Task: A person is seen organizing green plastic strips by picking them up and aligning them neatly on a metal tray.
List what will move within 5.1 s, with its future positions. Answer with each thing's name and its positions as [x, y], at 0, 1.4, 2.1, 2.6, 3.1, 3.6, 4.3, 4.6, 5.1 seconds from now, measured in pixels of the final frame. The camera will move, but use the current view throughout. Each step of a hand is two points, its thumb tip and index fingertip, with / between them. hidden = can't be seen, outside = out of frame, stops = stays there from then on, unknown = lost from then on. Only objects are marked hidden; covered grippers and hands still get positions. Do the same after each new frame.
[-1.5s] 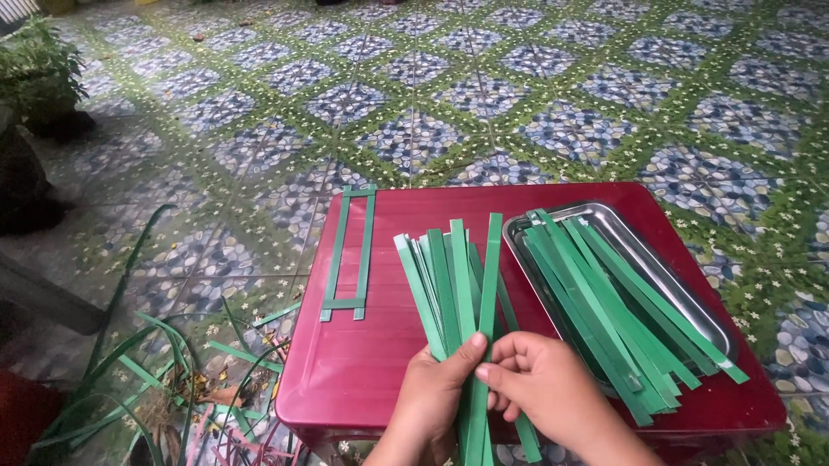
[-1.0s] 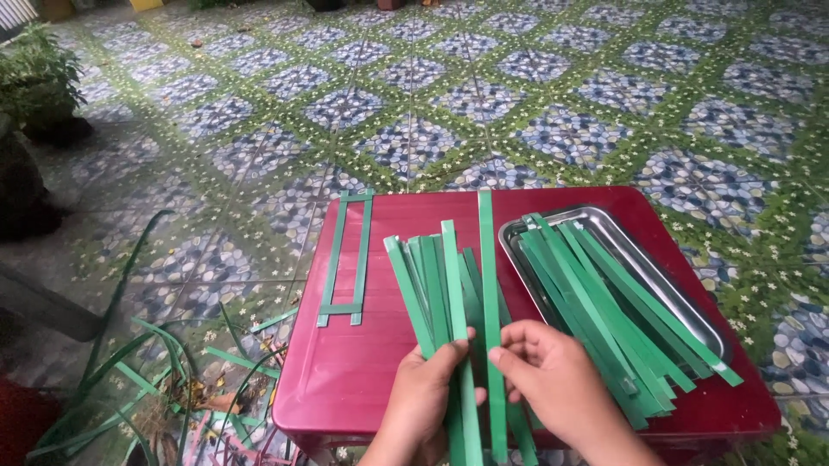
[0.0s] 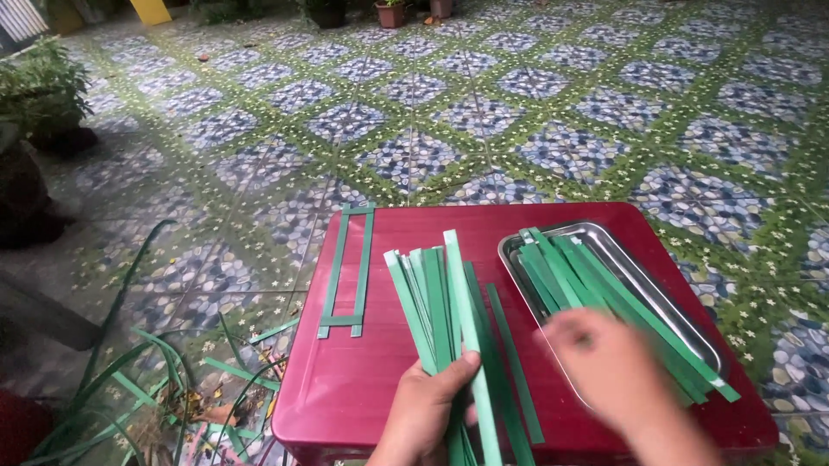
large bundle of green plastic strips: [449, 352] [444, 354] [445, 362] [445, 359] [445, 359] [445, 359] [448, 366] [452, 362] [442, 368]
left hand: [475, 353]/[471, 353] [465, 344]/[475, 347] [477, 354]/[483, 352] [460, 338]/[482, 354] [469, 345]/[470, 374] [455, 360]/[479, 355] [473, 357]/[487, 348] [481, 358]/[482, 351] [470, 350]/[480, 369]
right hand: [548, 337]/[542, 337] [494, 378]/[493, 386] [478, 388]/[489, 403] [591, 324]/[597, 314] [480, 386]/[484, 401] [599, 327]/[614, 321] [560, 341]/[552, 340] [593, 327]/[605, 314] [472, 389]/[477, 404]

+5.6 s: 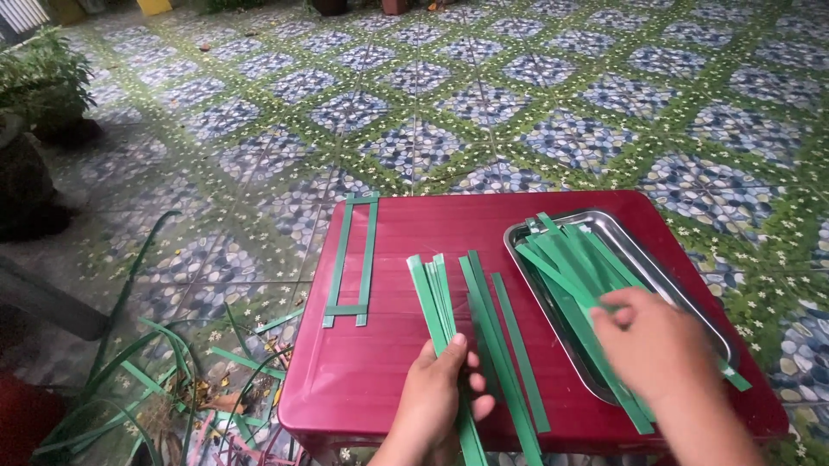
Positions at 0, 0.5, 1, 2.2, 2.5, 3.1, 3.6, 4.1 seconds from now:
large bundle of green plastic strips: [449, 355] [456, 353] [464, 355] [457, 359] [452, 360] [472, 357] [462, 361] [470, 363]
left hand: [460, 334]/[469, 357] [470, 339]/[486, 338] [477, 342]/[486, 334] [479, 341]/[491, 335] [465, 336]/[486, 332] [483, 347]/[494, 341] [476, 344]/[479, 332] [475, 351]/[490, 340]
right hand: [595, 309]/[605, 303] [487, 369]/[496, 387] [569, 319]/[567, 318] [486, 376]/[487, 377] [526, 345]/[523, 348] [491, 376]/[497, 400] [598, 323]/[592, 327] [483, 394]/[493, 412]

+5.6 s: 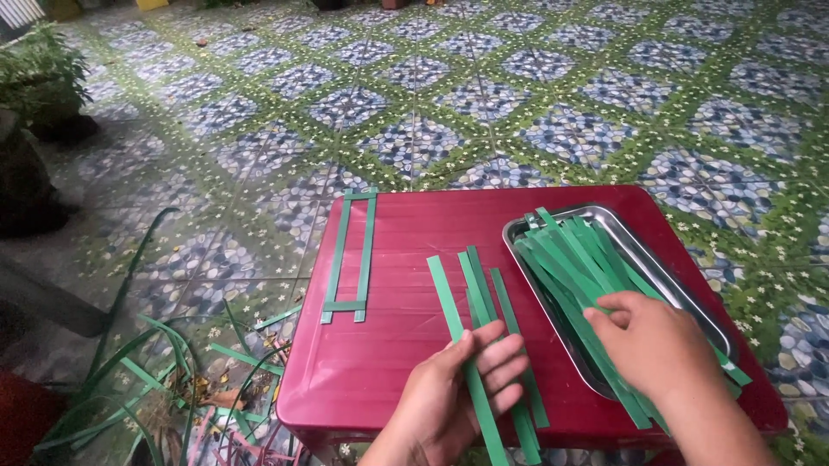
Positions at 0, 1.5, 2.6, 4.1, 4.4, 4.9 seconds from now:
metal tray with green strips: [618, 298] [621, 301] [613, 300] [630, 268] stops
left hand: [469, 331]/[505, 328] [545, 225]/[542, 206] [595, 265]/[571, 250] [648, 305]/[609, 260] [523, 327]/[500, 303] [441, 345]/[432, 346]
right hand: [590, 308]/[598, 308] [605, 323]/[634, 283] [618, 332]/[637, 306] [699, 302]/[705, 292] [663, 292]/[648, 274] [506, 396]/[521, 376]

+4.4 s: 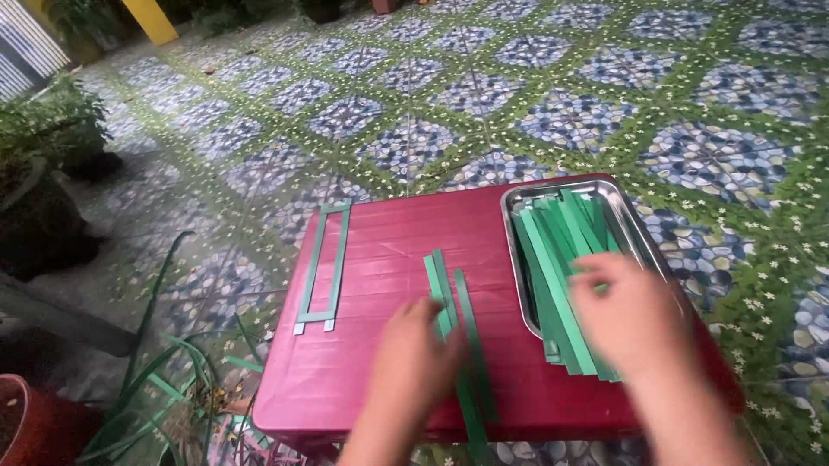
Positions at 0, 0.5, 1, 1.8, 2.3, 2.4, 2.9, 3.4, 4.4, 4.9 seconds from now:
small stack of green plastic strips: [452, 343] [439, 338] [449, 330] [380, 334] [317, 391] [288, 391] [313, 363] [310, 363] [321, 372] [339, 373]
short green plastic strip: [475, 343] [475, 343] [475, 343] [475, 343] [475, 343] [475, 343] [475, 343] [475, 343] [475, 343] [460, 335]
left hand: [460, 326]/[443, 303] [383, 348]/[381, 349] [391, 342]/[397, 331] [307, 266]/[348, 326] [221, 319]/[268, 378] [159, 318]/[211, 377] [209, 327]/[230, 357] [197, 326]/[221, 357] [314, 296]/[324, 340] [336, 301]/[348, 345]
right hand: [581, 284]/[573, 267] [456, 392]/[472, 372] [475, 367]/[479, 355] [422, 383]/[426, 381] [386, 436]/[389, 431] [375, 438]/[400, 455] [420, 423]/[394, 369] [434, 393]/[409, 368] [421, 391]/[436, 363] [429, 372]/[446, 347]

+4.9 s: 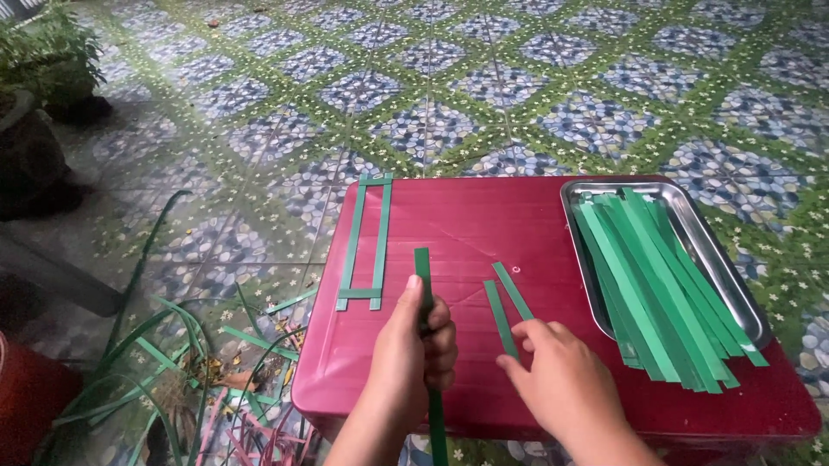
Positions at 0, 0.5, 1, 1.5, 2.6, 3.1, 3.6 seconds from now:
short green plastic strip: [501, 326] [501, 337] [492, 341] [491, 348] [464, 330] hidden hidden
left hand: [415, 276]/[429, 326] [417, 277]/[431, 324] [459, 297]/[447, 334] [460, 305]/[458, 338] [472, 312]/[476, 326] unknown
right hand: [501, 362]/[517, 338] [521, 368]/[518, 347] [529, 381]/[521, 359] [529, 385]/[523, 355] [687, 327]/[680, 294] outside outside

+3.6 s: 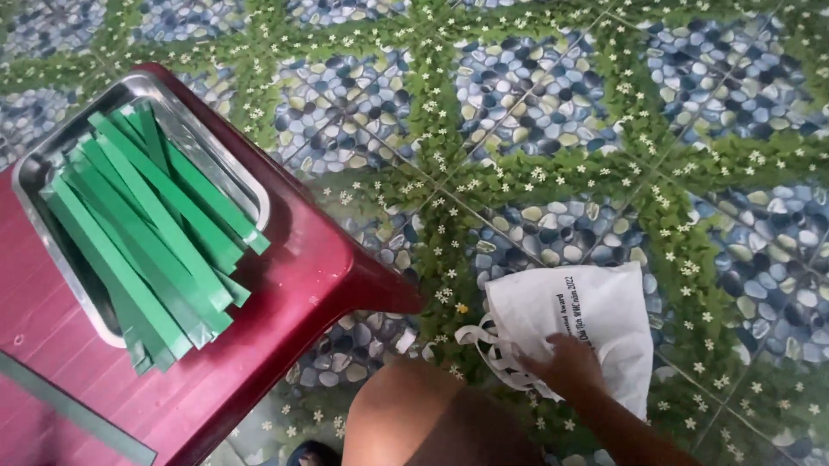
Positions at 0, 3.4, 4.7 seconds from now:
white cloth bag: [573, 337] [589, 268] outside
left hand: [35, 403]/[37, 419] outside unknown
right hand: [521, 357]/[546, 343] [634, 212]/[633, 218] outside

